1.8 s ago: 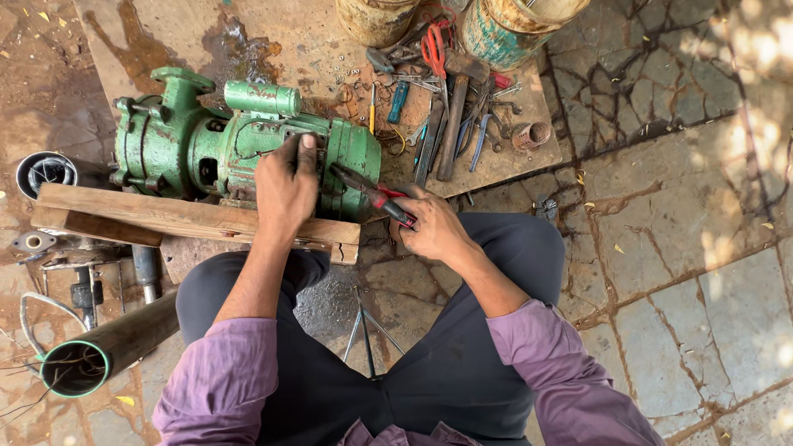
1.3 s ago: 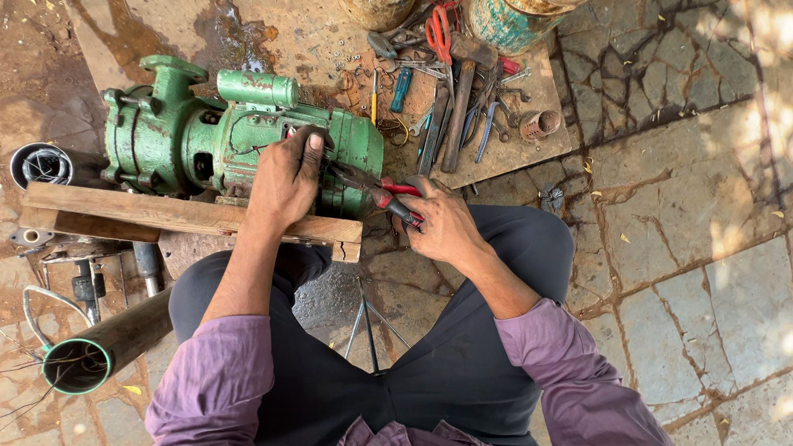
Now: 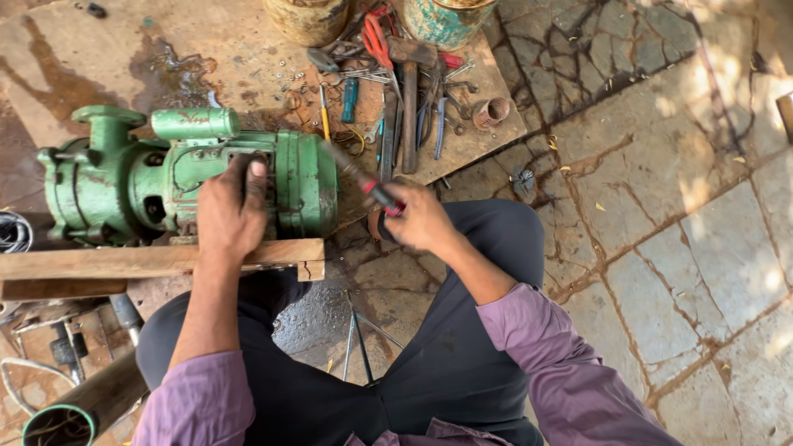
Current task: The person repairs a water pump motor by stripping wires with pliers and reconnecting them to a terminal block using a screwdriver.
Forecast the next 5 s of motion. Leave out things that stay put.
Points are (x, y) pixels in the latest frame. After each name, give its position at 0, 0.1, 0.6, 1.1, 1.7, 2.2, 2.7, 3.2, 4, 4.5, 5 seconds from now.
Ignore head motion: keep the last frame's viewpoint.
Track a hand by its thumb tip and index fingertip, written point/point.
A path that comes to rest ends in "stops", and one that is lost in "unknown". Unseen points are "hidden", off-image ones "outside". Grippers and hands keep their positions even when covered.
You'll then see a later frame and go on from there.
red and grey handled pliers: (369, 187) (392, 165) (448, 123) (447, 116) stops
small silver spanner: hidden hidden hidden hidden hidden (400, 78) (291, 180) (284, 182) (292, 188) (287, 203) (287, 180)
left hand: (261, 159)/(257, 171) (257, 159)/(256, 169) (245, 155)/(242, 162) (245, 156)/(234, 160) (244, 162)/(238, 179) (231, 138)/(241, 156) (228, 137)/(246, 156) (250, 147)/(253, 159) (267, 151)/(249, 160) (256, 163)/(248, 162) (244, 143)/(241, 146)
right hand: (393, 222)/(374, 201) (407, 200)/(405, 183) (442, 150)/(454, 146) (431, 133)/(440, 145) (473, 96)/(471, 85) (426, 100)/(427, 86) (327, 206)/(313, 184) (313, 220)/(305, 203) (298, 206)/(299, 191) (291, 202)/(295, 215) (296, 179)/(303, 202)

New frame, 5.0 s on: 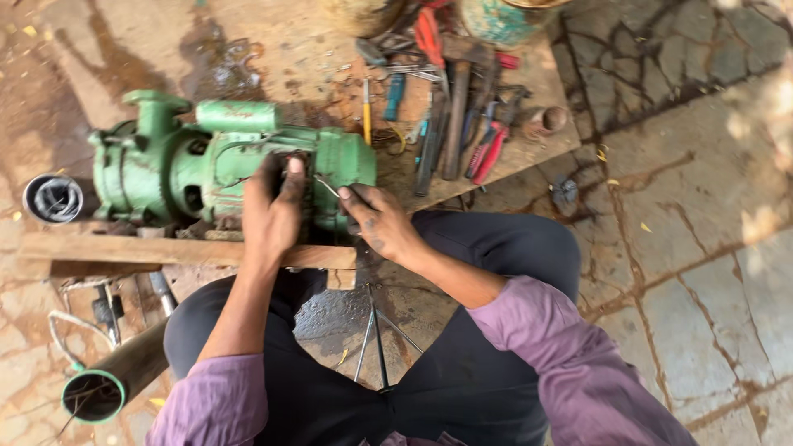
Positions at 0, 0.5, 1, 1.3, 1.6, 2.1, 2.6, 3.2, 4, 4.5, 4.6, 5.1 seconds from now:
red and grey handled pliers: (497, 133) (497, 133) (497, 133) (497, 133) (497, 133) (497, 133) (497, 133) (497, 133) (497, 133) (497, 133) (490, 142) (394, 227)
small silver spanner: (332, 190) (319, 186) (316, 184) (323, 181) (323, 182) (325, 177) (322, 179) (398, 152) (463, 128) (489, 114) stops
left hand: (296, 156)/(291, 154) (288, 174)/(292, 168) (305, 183)/(294, 176) (294, 193)/(290, 166) (291, 192)/(290, 159) (288, 191)/(294, 170) (309, 192)/(288, 169) (305, 198)/(286, 173) (284, 191)/(279, 184) (448, 215)/(435, 206) (459, 212)/(445, 204) (311, 150)/(306, 151)
right hand: (342, 191)/(345, 212) (334, 193)/(348, 213) (331, 191)/(343, 209) (339, 192)/(347, 198) (338, 186)/(345, 185) (338, 186)/(339, 182) (341, 186)/(337, 180) (364, 150)/(364, 143) (469, 150)/(474, 133) (452, 165)/(455, 153) (449, 165)/(459, 153) (425, 270)/(386, 217)

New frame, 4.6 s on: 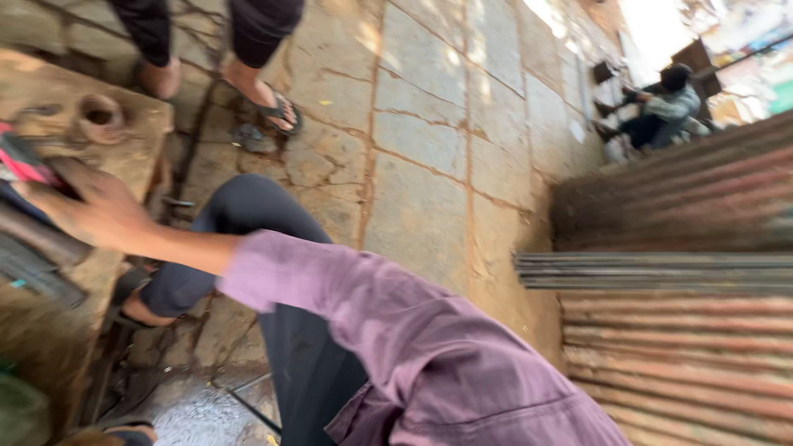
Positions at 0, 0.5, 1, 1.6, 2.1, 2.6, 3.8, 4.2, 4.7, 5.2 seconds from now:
red and grey handled pliers: (17, 154) outside outside outside outside outside outside outside outside outside
left hand: (39, 278)/(35, 275) outside outside outside outside outside outside outside outside outside
right hand: (39, 209)/(39, 184) (52, 387)/outside (24, 386)/outside (48, 367)/outside (38, 369)/outside outside/(32, 350) (80, 306)/(69, 303) (53, 305)/(22, 295) outside (13, 275)/outside

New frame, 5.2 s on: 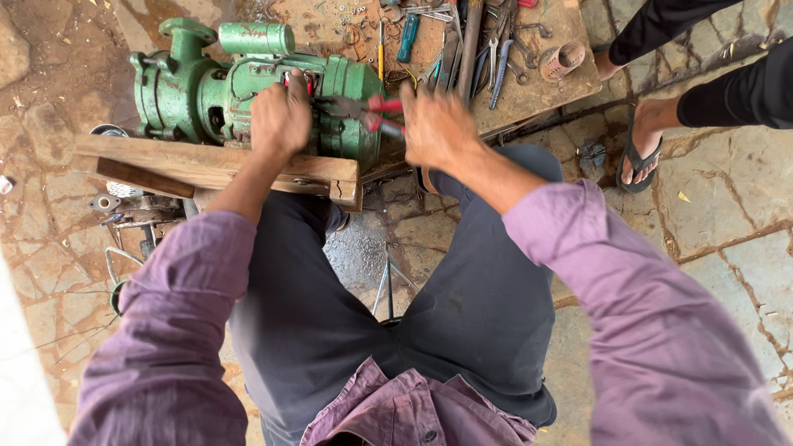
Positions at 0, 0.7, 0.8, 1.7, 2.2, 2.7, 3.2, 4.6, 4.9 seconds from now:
red and grey handled pliers: (374, 113) (393, 135) (404, 137) (336, 57) (331, 63) (326, 69) (329, 76) (334, 75) (336, 73)
left hand: (296, 81)/(293, 103) (204, 52)/(249, 92) (231, 68)/(278, 108) (310, 123)/(292, 115) (307, 118)/(298, 109) (304, 118)/(306, 114) (305, 112)/(305, 127) (303, 109)/(299, 111) (302, 107)/(300, 107)
right hand: (427, 133)/(423, 106) (433, 158)/(420, 148) (441, 164)/(415, 154) (335, 105)/(335, 92) (327, 118)/(330, 102) (323, 123)/(329, 107) (322, 122)/(327, 111) (327, 124)/(330, 110) (328, 123)/(329, 105)

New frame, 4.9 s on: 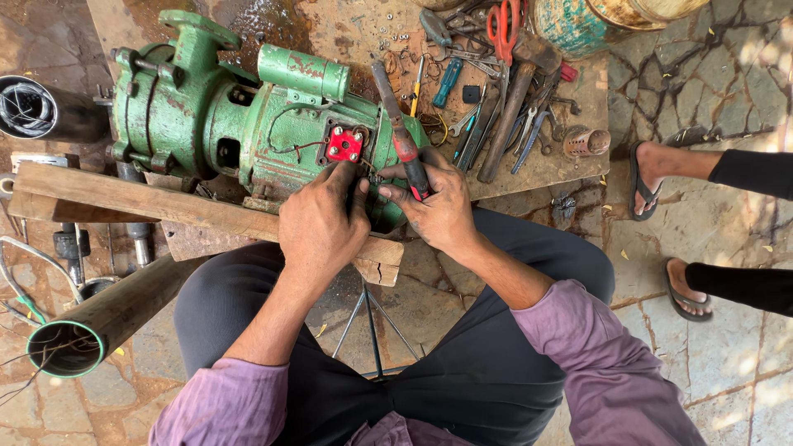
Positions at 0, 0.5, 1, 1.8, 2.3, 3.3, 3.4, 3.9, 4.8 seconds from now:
red and grey handled pliers: (401, 139) (437, 172) (467, 232) (418, 196) (424, 195) (382, 202) (373, 202) (502, 217) (446, 221)
left hand: (364, 184)/(356, 178) (353, 176)/(322, 160) (435, 203)/(422, 186) (383, 171)/(370, 167) (384, 168)/(375, 164) (458, 215)/(438, 192) (462, 220)/(441, 196) (510, 229)/(509, 227) (457, 259)/(465, 235)
right hand: (380, 195)/(385, 173) (412, 207)/(414, 192) (448, 266)/(447, 248) (435, 246)/(423, 209) (441, 241)/(435, 207) (385, 232)/(382, 217) (375, 221)/(376, 221) (479, 219)/(473, 218) (362, 134)/(365, 118)

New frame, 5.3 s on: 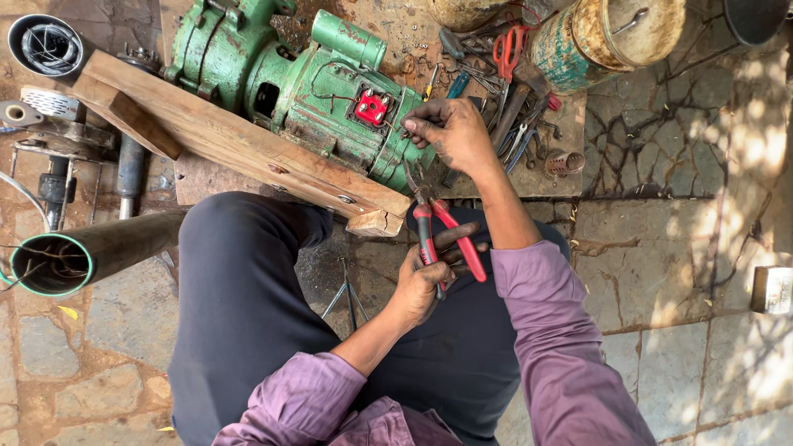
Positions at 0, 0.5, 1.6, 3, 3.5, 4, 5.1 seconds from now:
red and grey handled pliers: (434, 217) (429, 200) (369, 203) (414, 186) stops
left hand: (448, 276)/(470, 230) (445, 264)/(470, 213) (373, 274)/(397, 216) (403, 251)/(438, 194) (427, 253)/(440, 202) (431, 245)/(440, 202) (437, 219)/(435, 210)
right hand: (407, 123)/(408, 124) (409, 131)/(409, 129) (393, 137)/(402, 128) (403, 125)/(406, 113) (407, 132)/(407, 129) stops

